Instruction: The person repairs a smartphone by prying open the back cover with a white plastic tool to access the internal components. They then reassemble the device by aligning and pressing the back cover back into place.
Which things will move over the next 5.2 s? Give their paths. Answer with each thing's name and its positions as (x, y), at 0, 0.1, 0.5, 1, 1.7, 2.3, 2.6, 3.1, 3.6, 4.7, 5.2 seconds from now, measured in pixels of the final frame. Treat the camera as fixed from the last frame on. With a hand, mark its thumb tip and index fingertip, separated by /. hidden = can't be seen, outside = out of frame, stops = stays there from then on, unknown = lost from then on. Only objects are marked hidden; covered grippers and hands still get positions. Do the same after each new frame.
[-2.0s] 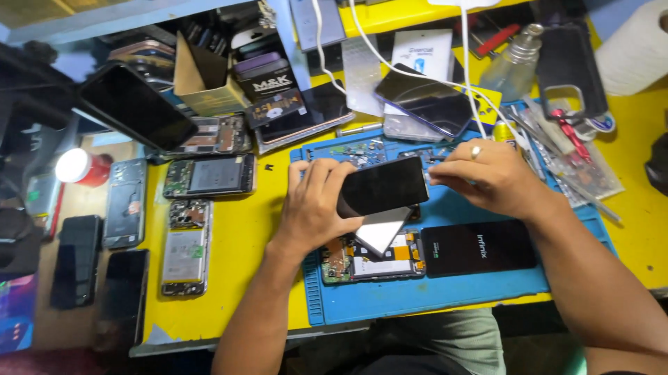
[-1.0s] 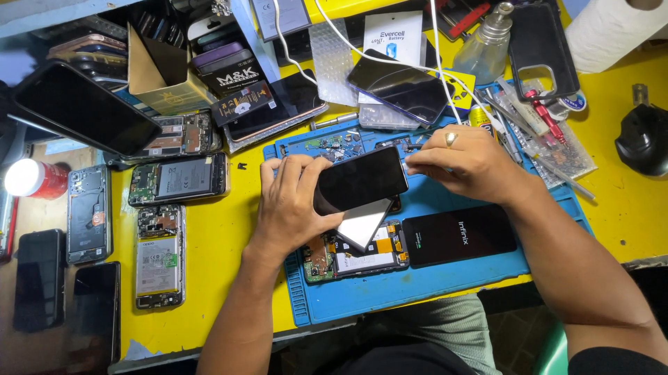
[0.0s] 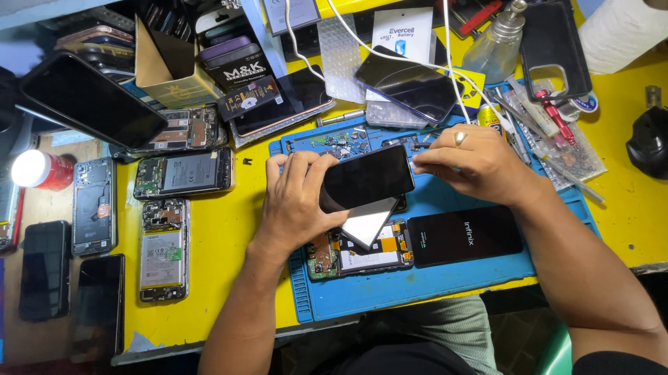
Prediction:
black smartphone with open back: (363, 179) (364, 178) (363, 178) (363, 179) (363, 178) (373, 173) (307, 158) (324, 150) (365, 172) (359, 174) (357, 177)
white charging cable: (415, 166) (416, 165) (415, 165) (415, 165) (414, 165) (411, 129) (304, 82) (330, 92) (423, 148) (414, 161) (413, 161)
left hand: (350, 206)/(335, 161) (351, 205)/(335, 161) (350, 206)/(335, 160) (350, 206)/(335, 161) (350, 207)/(335, 159) (353, 231)/(362, 177) (294, 209)/(333, 154) (333, 218)/(340, 154) (357, 206)/(331, 159) (347, 202)/(329, 148) (346, 206)/(325, 146)
right hand: (419, 162)/(415, 161) (417, 161)/(415, 160) (417, 162)/(414, 160) (418, 161)/(414, 159) (417, 163)/(415, 162) (491, 151)/(538, 100) (484, 148)/(502, 110) (461, 145)/(462, 124) (442, 144)/(443, 133) (417, 166)/(416, 156) (415, 166)/(413, 156)

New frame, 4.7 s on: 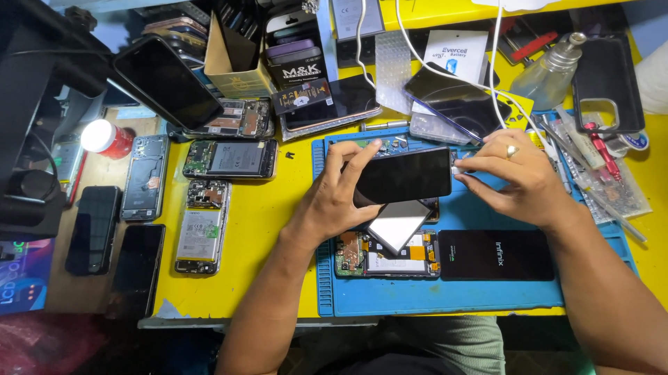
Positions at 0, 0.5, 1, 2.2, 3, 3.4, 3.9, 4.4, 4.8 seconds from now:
left hand: (382, 203)/(377, 147) (381, 207)/(374, 144) (382, 215)/(373, 145) (388, 219)/(375, 150) (380, 210)/(376, 152) (380, 206)/(382, 148) (378, 206)/(379, 147) (374, 200)/(382, 154) (374, 200)/(382, 155)
right hand: (458, 176)/(459, 165) (455, 176)/(456, 165) (456, 178)/(459, 168) (458, 181)/(461, 175) stops

